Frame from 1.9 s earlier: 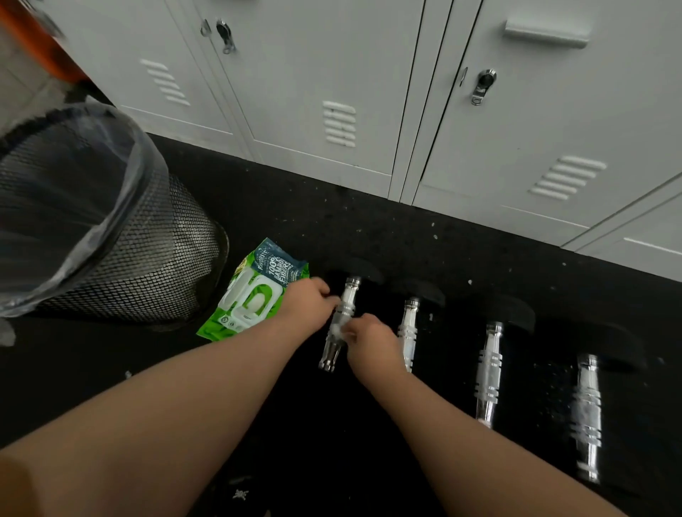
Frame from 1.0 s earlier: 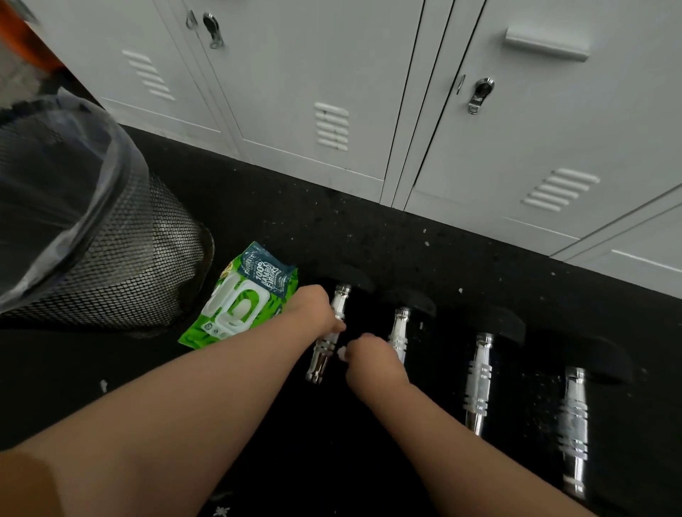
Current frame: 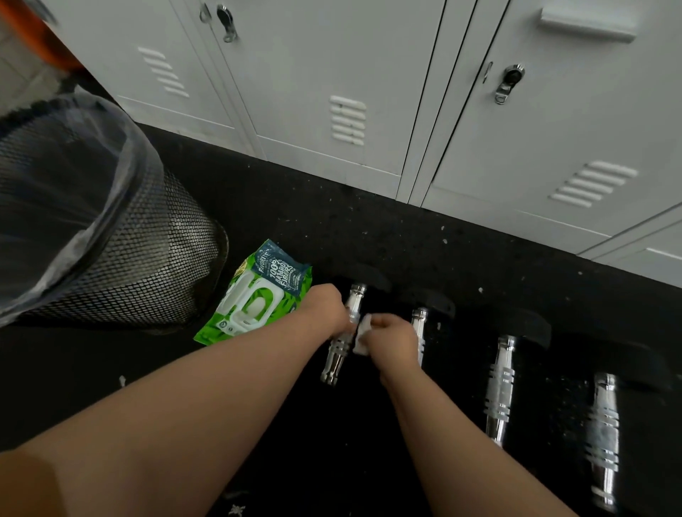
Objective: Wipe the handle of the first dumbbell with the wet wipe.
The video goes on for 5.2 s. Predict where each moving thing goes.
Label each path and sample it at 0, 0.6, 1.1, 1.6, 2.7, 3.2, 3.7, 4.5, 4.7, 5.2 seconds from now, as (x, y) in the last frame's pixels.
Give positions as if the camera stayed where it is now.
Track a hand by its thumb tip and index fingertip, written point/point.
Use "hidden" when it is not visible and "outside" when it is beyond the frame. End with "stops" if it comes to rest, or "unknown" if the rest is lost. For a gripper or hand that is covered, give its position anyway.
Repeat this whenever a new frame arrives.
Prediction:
white wet wipe: (363, 335) (354, 312) (347, 328) (350, 334) (360, 322) (349, 363) (341, 359) (340, 370) (338, 361) (348, 352)
left hand: (351, 323)/(333, 325) (339, 320)/(332, 321) (337, 333)/(327, 332) (339, 331)/(328, 333) (341, 329)/(333, 326) (347, 328)/(331, 330) (346, 332)/(330, 328) (346, 334)/(330, 333) (349, 334)/(330, 327) (342, 327)/(328, 330)
right hand: (362, 341)/(356, 328) (354, 317)/(355, 316) (347, 349)/(339, 331) (365, 350)/(350, 329) (361, 317)/(347, 309) (345, 355)/(345, 359) (343, 365)/(337, 370) (340, 369)/(344, 375) (331, 361)/(342, 365) (352, 363)/(332, 349)

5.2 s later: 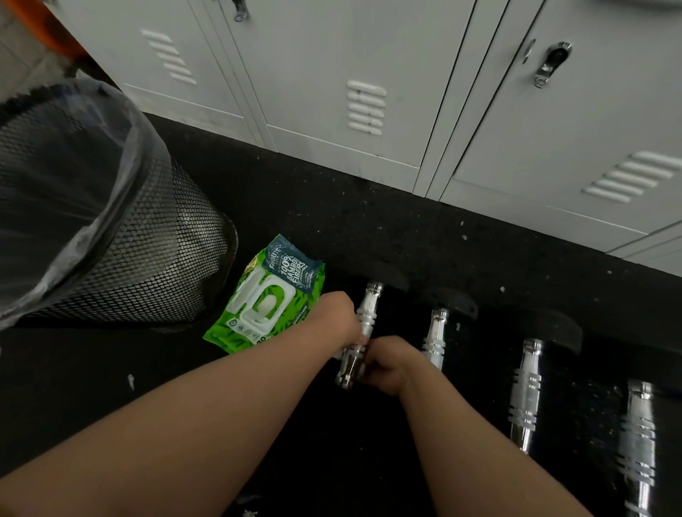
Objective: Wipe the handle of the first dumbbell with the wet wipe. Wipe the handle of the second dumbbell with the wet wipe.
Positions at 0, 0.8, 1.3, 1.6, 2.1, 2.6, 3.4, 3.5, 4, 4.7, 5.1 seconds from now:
white wet wipe: (364, 354) (381, 338) (341, 373) (341, 371) (362, 358) (361, 327) (467, 350) (468, 354) (444, 327) (442, 352) (451, 339)
left hand: (357, 327)/(343, 331) (350, 313)/(353, 329) (374, 323)/(351, 324) (370, 323)/(346, 328) (364, 330)/(347, 333) (363, 341)/(344, 337) (451, 355)/(428, 350) (450, 356)/(430, 351) (443, 353)/(435, 359) (449, 362)/(436, 372) (445, 366)/(434, 369)
right hand: (368, 365)/(346, 350) (383, 339)/(380, 345) (358, 378)/(342, 372) (361, 386)/(340, 383) (374, 358)/(363, 349) (366, 327)/(368, 323) (472, 358)/(471, 334) (474, 361)/(472, 336) (455, 343)/(444, 312) (456, 365)/(447, 344) (458, 348)/(447, 334)

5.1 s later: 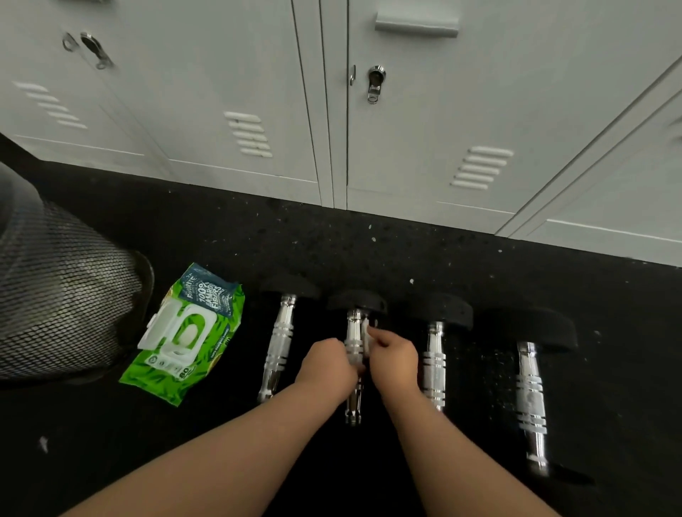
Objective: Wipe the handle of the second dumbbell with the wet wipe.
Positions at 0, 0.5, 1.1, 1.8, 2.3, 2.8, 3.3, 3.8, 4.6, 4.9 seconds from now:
white wet wipe: (367, 336) (366, 334) (342, 393) (377, 341) (368, 337) (367, 354) (365, 374) (332, 328) (347, 352) (334, 323)
left hand: (361, 362)/(350, 367) (355, 359)/(342, 372) (358, 349)/(342, 363) (359, 349)/(341, 360) (356, 349)/(342, 362) (358, 347)/(341, 363) (371, 371)/(364, 363) (335, 328)/(331, 331) (345, 352)/(346, 358) (336, 324)/(339, 316)
right hand: (373, 343)/(364, 332) (363, 332)/(360, 329) (351, 401)/(340, 396) (377, 340)/(371, 332) (371, 343)/(361, 346) (356, 408)/(363, 403) (367, 365)/(362, 368) (352, 377)/(359, 364) (359, 376)/(357, 378) (358, 376)/(357, 376)

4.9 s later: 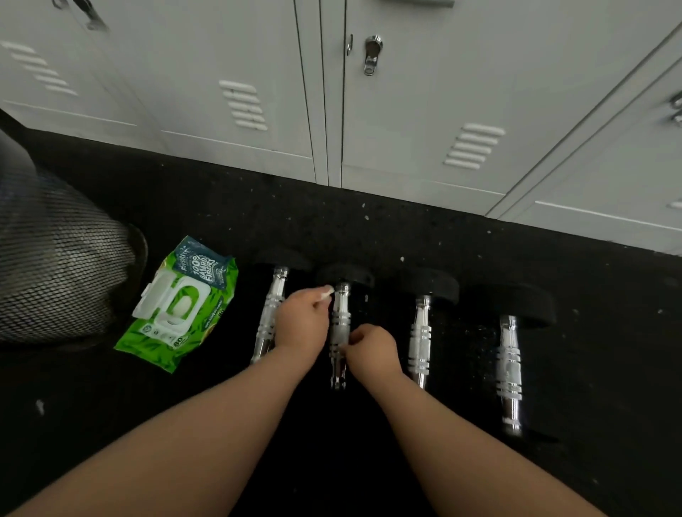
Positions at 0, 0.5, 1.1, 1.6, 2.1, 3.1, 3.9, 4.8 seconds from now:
white wet wipe: (325, 295) (327, 306) (335, 317) (344, 326) (322, 342) (344, 370) (348, 302) (328, 314)
left hand: (327, 296)/(330, 290) (321, 311)/(330, 318) (325, 359)/(329, 365) (332, 326)/(342, 330) (339, 307)/(331, 321) (342, 326)/(324, 329) (343, 326)/(325, 337) (321, 332)/(323, 343)
right hand: (347, 346)/(346, 346) (345, 346)/(344, 347) (347, 345)/(345, 342) (340, 324)/(338, 314) (330, 357)/(317, 345) (350, 373)/(335, 372) (353, 305)/(347, 294) (335, 332)/(320, 314)

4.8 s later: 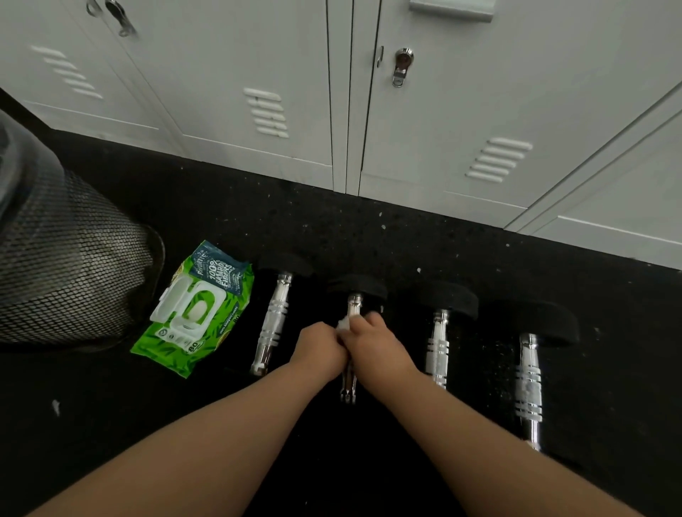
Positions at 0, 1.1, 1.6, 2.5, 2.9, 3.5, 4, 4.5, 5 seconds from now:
white wet wipe: (345, 325) (368, 364) (354, 338) (341, 387) (357, 375) (365, 324) (358, 328) (358, 317) (352, 333)
left hand: (337, 343)/(338, 354) (366, 350)/(343, 352) (338, 350)/(344, 351) (359, 338)/(336, 341) (355, 336)/(336, 339) (357, 337)/(339, 339) (351, 338)/(334, 341) (347, 344)/(335, 346) (347, 351)/(337, 353)
right hand: (352, 344)/(337, 325) (372, 352)/(372, 357) (362, 343)/(349, 339) (349, 401)/(342, 384) (360, 384)/(358, 398) (370, 338)/(352, 323) (361, 331)/(345, 322) (354, 334)/(345, 319) (356, 353)/(345, 330)

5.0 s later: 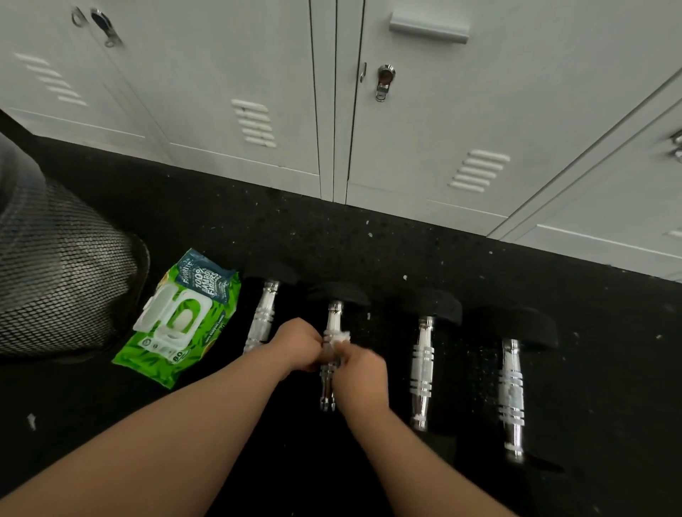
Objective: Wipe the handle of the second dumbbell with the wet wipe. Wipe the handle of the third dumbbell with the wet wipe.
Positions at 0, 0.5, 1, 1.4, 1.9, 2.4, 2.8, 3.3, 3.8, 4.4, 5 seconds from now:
white wet wipe: (339, 340) (340, 321) (351, 365) (322, 316) (327, 340) (328, 373) (383, 370) (454, 366) (442, 346) (421, 340) (429, 370)
left hand: (333, 359)/(323, 361) (333, 359)/(328, 359) (352, 341)/(356, 328) (320, 316)/(319, 311) (325, 340)/(327, 343) (324, 374)/(326, 374) (352, 369)/(359, 366) (439, 376)/(417, 379) (426, 375)/(421, 381) (415, 363)/(412, 375) (431, 373)/(411, 370)
right hand: (343, 360)/(332, 337) (343, 342)/(337, 327) (361, 362)/(343, 359) (339, 370)/(337, 341) (335, 369)/(333, 347) (334, 370)/(337, 349) (345, 377)/(337, 347) (467, 370)/(454, 357) (448, 350)/(442, 354) (424, 355)/(416, 339) (432, 383)/(412, 371)

